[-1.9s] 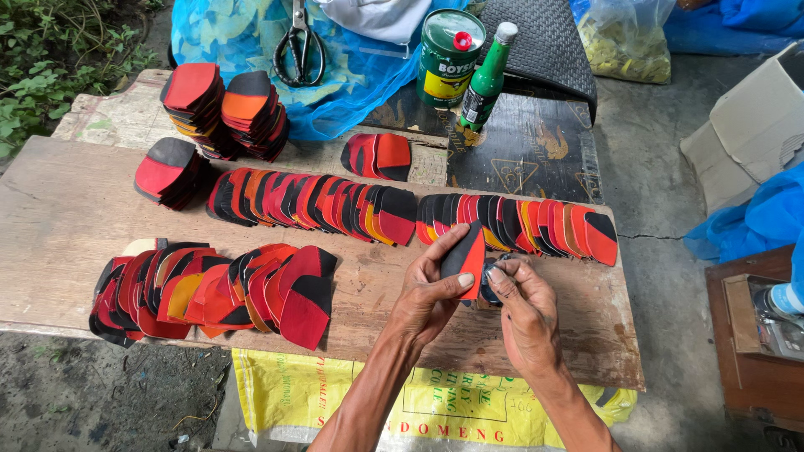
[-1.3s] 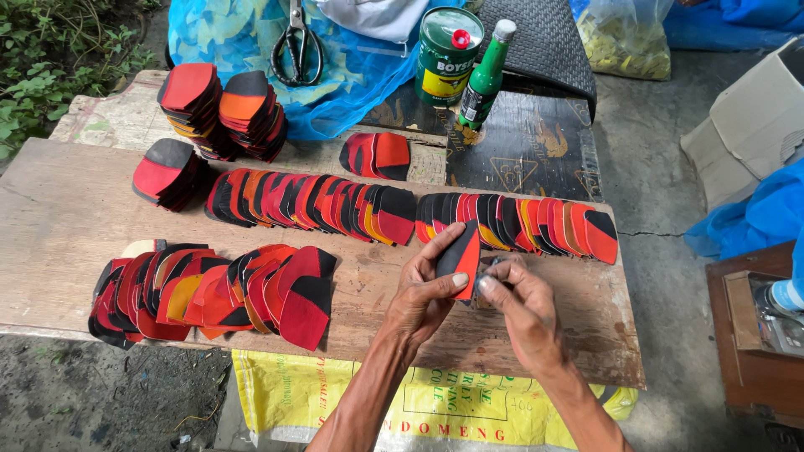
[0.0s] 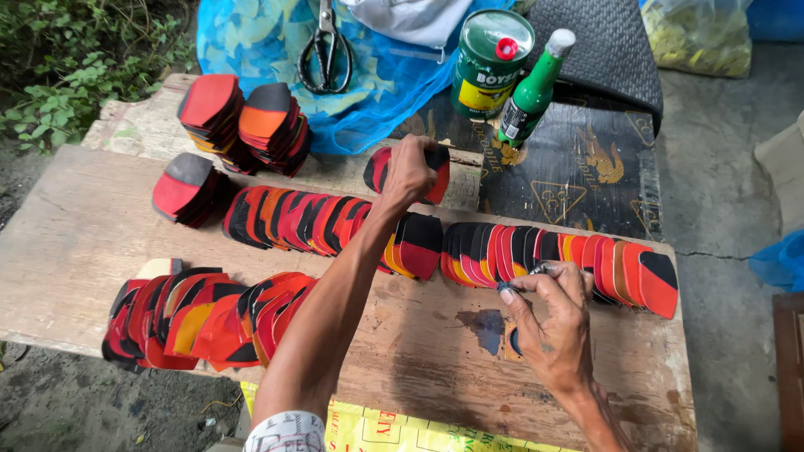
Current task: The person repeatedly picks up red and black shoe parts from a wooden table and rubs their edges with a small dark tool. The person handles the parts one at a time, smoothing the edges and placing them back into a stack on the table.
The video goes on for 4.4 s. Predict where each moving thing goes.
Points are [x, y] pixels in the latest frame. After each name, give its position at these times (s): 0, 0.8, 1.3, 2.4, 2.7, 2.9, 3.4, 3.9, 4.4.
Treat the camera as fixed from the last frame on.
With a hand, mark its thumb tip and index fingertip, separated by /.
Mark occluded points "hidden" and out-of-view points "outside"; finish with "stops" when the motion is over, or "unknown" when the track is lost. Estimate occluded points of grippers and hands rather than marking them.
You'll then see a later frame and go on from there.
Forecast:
orange-red and black shoe part, split lengthwise: [436, 176] [419, 175] stops
red shoe part with black tip: [305, 361] [305, 361] [302, 306] [370, 387] [379, 384] [384, 386] [413, 388] [461, 385] [465, 383]
small dark rubbing tool: [505, 288] [518, 330] [504, 330] [517, 331] [521, 332] [516, 327] [533, 327] [509, 336] [509, 343]
left hand: [426, 166]/[433, 144] [371, 295]/[371, 262] [316, 351]/[333, 311] [394, 383]/[393, 350] [402, 382]/[403, 347] [406, 380]/[408, 348] [432, 390]/[436, 339] [465, 392]/[479, 334] [468, 392]/[484, 339]
right hand: [505, 295]/[516, 287] [524, 339]/[526, 324] [498, 338]/[501, 326] [499, 348]/[492, 338] [531, 336]/[522, 324] [534, 340]/[519, 328] [534, 336]/[539, 327] [521, 347]/[518, 335] [521, 349]/[516, 339]

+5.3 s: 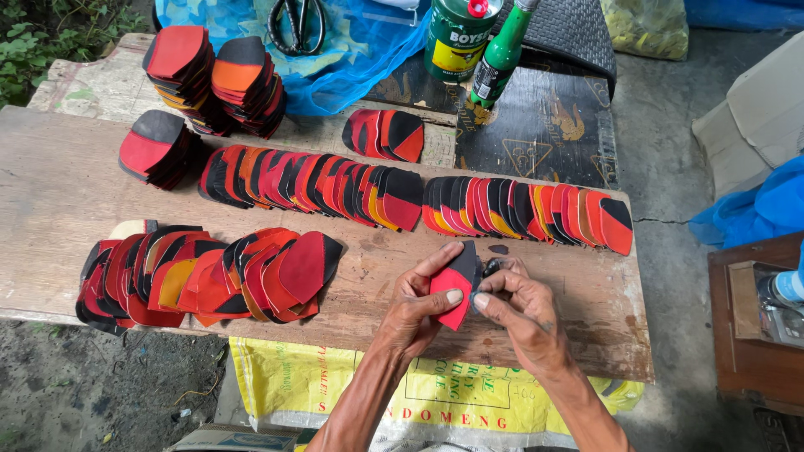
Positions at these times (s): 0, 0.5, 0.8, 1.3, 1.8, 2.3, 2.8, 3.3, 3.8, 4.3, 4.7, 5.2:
red shoe part with black tip: [455, 285] [451, 272] [448, 266] [450, 261] [460, 271] [453, 260] [445, 255] [458, 275] [458, 292] [419, 127] [417, 137] [413, 139]
small dark rubbing tool: [476, 296] [471, 298] [469, 299] [466, 304] [490, 260] [483, 273] [478, 282] [489, 260] [502, 249] [520, 264] [522, 261] [496, 274]
left hand: [457, 298]/[459, 249] [458, 293]/[454, 235] [456, 293]/[447, 229] [458, 287]/[449, 227] [470, 305]/[460, 232] [464, 289]/[450, 224] [456, 278]/[441, 220] [462, 306]/[461, 236] [460, 306]/[471, 255] [415, 129]/[421, 96] [415, 132]/[421, 114] [415, 141]/[418, 114]
right hand: [480, 300]/[480, 296] [477, 300]/[477, 297] [476, 304]/[477, 302] [476, 307]/[476, 301] [499, 265]/[493, 259] [488, 283]/[485, 279] [486, 287]/[484, 284] [498, 265]/[495, 261] [512, 257]/[508, 252] [523, 273]/[524, 266] [523, 267]/[527, 263] [498, 281]/[501, 269]

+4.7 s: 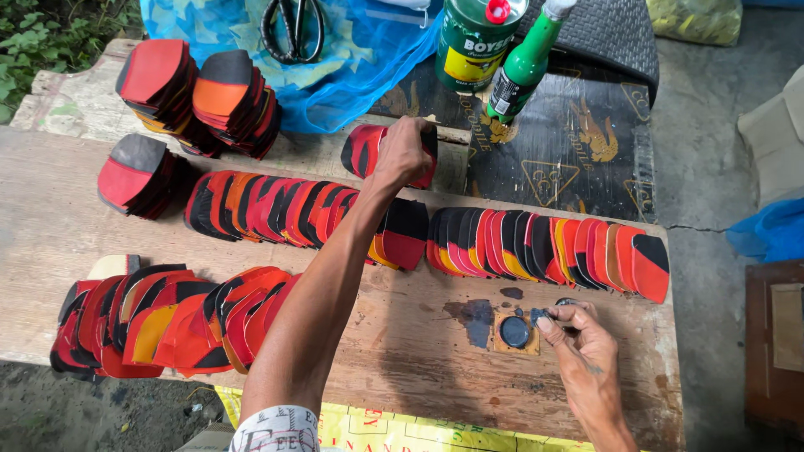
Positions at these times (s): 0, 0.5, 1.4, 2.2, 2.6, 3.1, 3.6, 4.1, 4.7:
red shoe part with black side: hidden hidden [287, 315] [431, 395] [441, 404] [441, 399] [440, 391] [442, 383] [428, 369]
small dark rubbing tool: [539, 315] [507, 334] [480, 330] [492, 342] [489, 344] [486, 345] [475, 363] [475, 371] [519, 346]
left hand: [420, 151]/[429, 129] [419, 166]/[423, 136] [285, 311]/[305, 275] [440, 383]/[445, 339] [450, 396]/[461, 344] [450, 390]/[461, 338] [450, 378]/[456, 326] [453, 377]/[456, 318] [436, 360]/[440, 307]
right hand: [540, 324]/[545, 318] [509, 343]/[514, 329] [484, 339]/[476, 327] [497, 355]/[501, 346] [492, 357]/[489, 346] [492, 359]/[487, 350] [481, 375]/[477, 371] [476, 379]/[477, 375] [515, 354]/[520, 340]

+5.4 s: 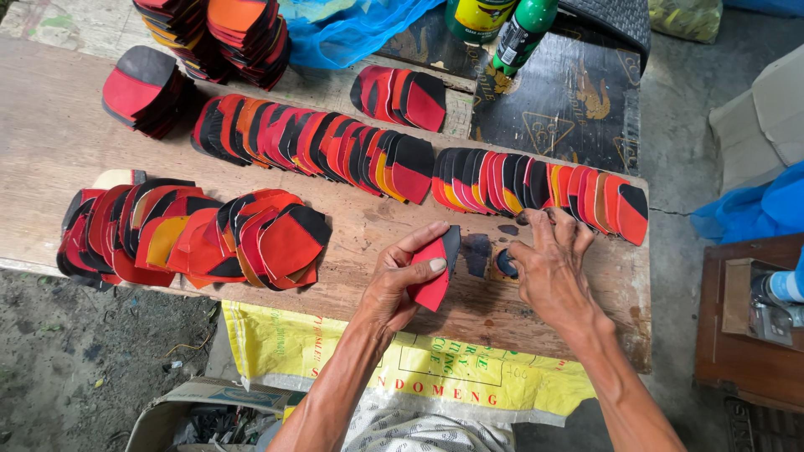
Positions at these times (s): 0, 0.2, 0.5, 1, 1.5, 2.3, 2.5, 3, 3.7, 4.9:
red shoe part with black side: [435, 267] [435, 267] [454, 287] [459, 293] [459, 289] [460, 280] [460, 279] [456, 264] [459, 260] [454, 257]
small dark rubbing tool: [509, 256] [514, 257] [512, 262] [501, 256] [499, 254] [501, 255] [497, 257] [488, 268] [485, 275] [482, 294]
left hand: [440, 267]/[445, 227] [440, 267]/[443, 228] [456, 292]/[467, 250] [460, 301]/[473, 258] [463, 294]/[474, 248] [472, 285]/[475, 243] [471, 281]/[473, 239] [464, 274]/[463, 221] [469, 279]/[467, 216] [460, 273]/[460, 217]
right hand: [523, 266]/[514, 255] [523, 263]/[518, 252] [516, 269]/[515, 259] [510, 263]/[505, 257] [507, 265]/[506, 255] [513, 262]/[515, 253] [507, 266]/[509, 258] [495, 277]/[496, 266] [494, 279]/[490, 274] [487, 299]/[491, 294]

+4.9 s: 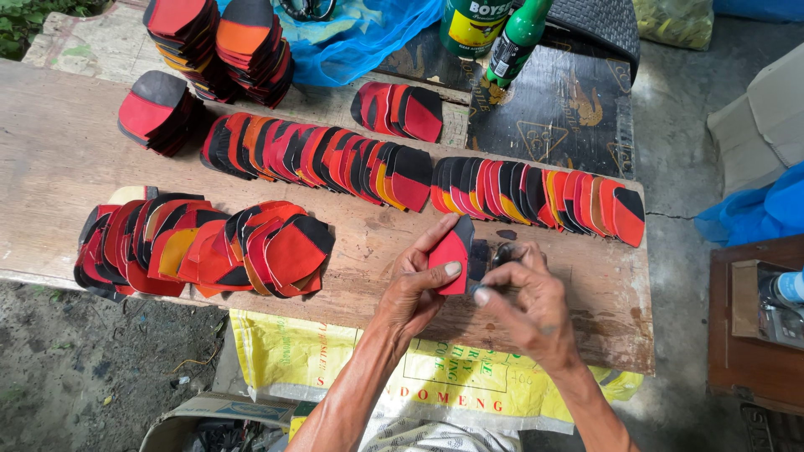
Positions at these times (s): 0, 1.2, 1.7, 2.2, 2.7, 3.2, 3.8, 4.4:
red shoe part with black side: [450, 257] [451, 260] [455, 294] [436, 102] [430, 111] stops
orange-red shoe part with dark corner: [298, 250] [298, 250] [298, 250] [298, 250] [298, 250] [296, 237] [293, 220] [372, 275]
small dark rubbing tool: [477, 291] [487, 296] [498, 257] [515, 265] [513, 246] [487, 262] [475, 257] [475, 262]
left hand: [455, 271]/[455, 219] [455, 269]/[455, 223] [457, 298]/[469, 261] [433, 103]/[432, 67] [428, 119]/[431, 107] [371, 193]/[370, 159] [298, 241]/[307, 206] [378, 273]/[379, 242]
right hand: [482, 296]/[486, 291] [491, 299]/[496, 292] [502, 265]/[499, 257] [513, 270]/[521, 259] [515, 254]/[520, 242] [482, 274]/[485, 259] [472, 268]/[474, 256] [483, 268]/[476, 257]

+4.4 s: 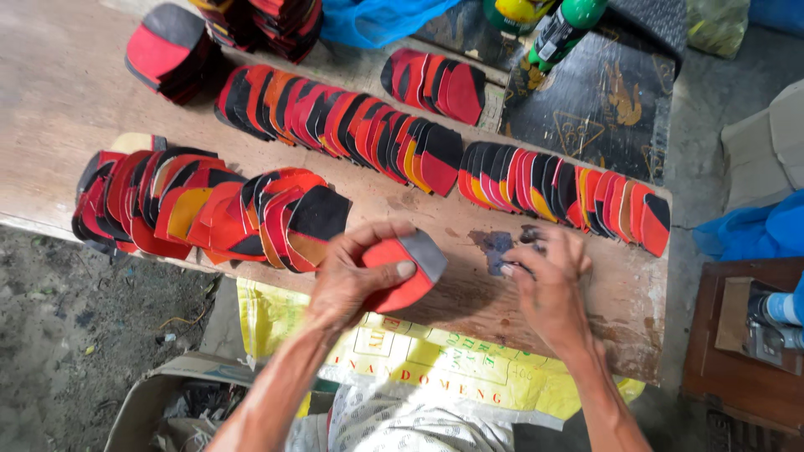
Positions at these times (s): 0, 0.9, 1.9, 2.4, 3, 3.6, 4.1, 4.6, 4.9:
orange-red shoe part with dark corner: [402, 269] [477, 288] [482, 273] [481, 265] [477, 271] [456, 250] [483, 257] [494, 262] [496, 266]
small dark rubbing tool: [506, 264] [513, 276] [513, 275] [507, 280] [538, 251] [536, 259] [535, 259] [524, 260] [531, 251]
left hand: [411, 268]/[413, 235] [484, 289]/[490, 247] [490, 288]/[491, 232] [490, 284]/[487, 228] [484, 287]/[486, 233] [460, 265]/[459, 216] [486, 278]/[490, 221] [500, 283]/[504, 224] [501, 286]/[508, 229]
right hand: [513, 270]/[509, 258] [520, 282]/[513, 278] [518, 279]/[517, 280] [512, 286]/[512, 286] [537, 261]/[539, 249] [551, 268]/[542, 257] [543, 263]/[539, 253] [530, 267]/[523, 260] [543, 257]/[535, 249]

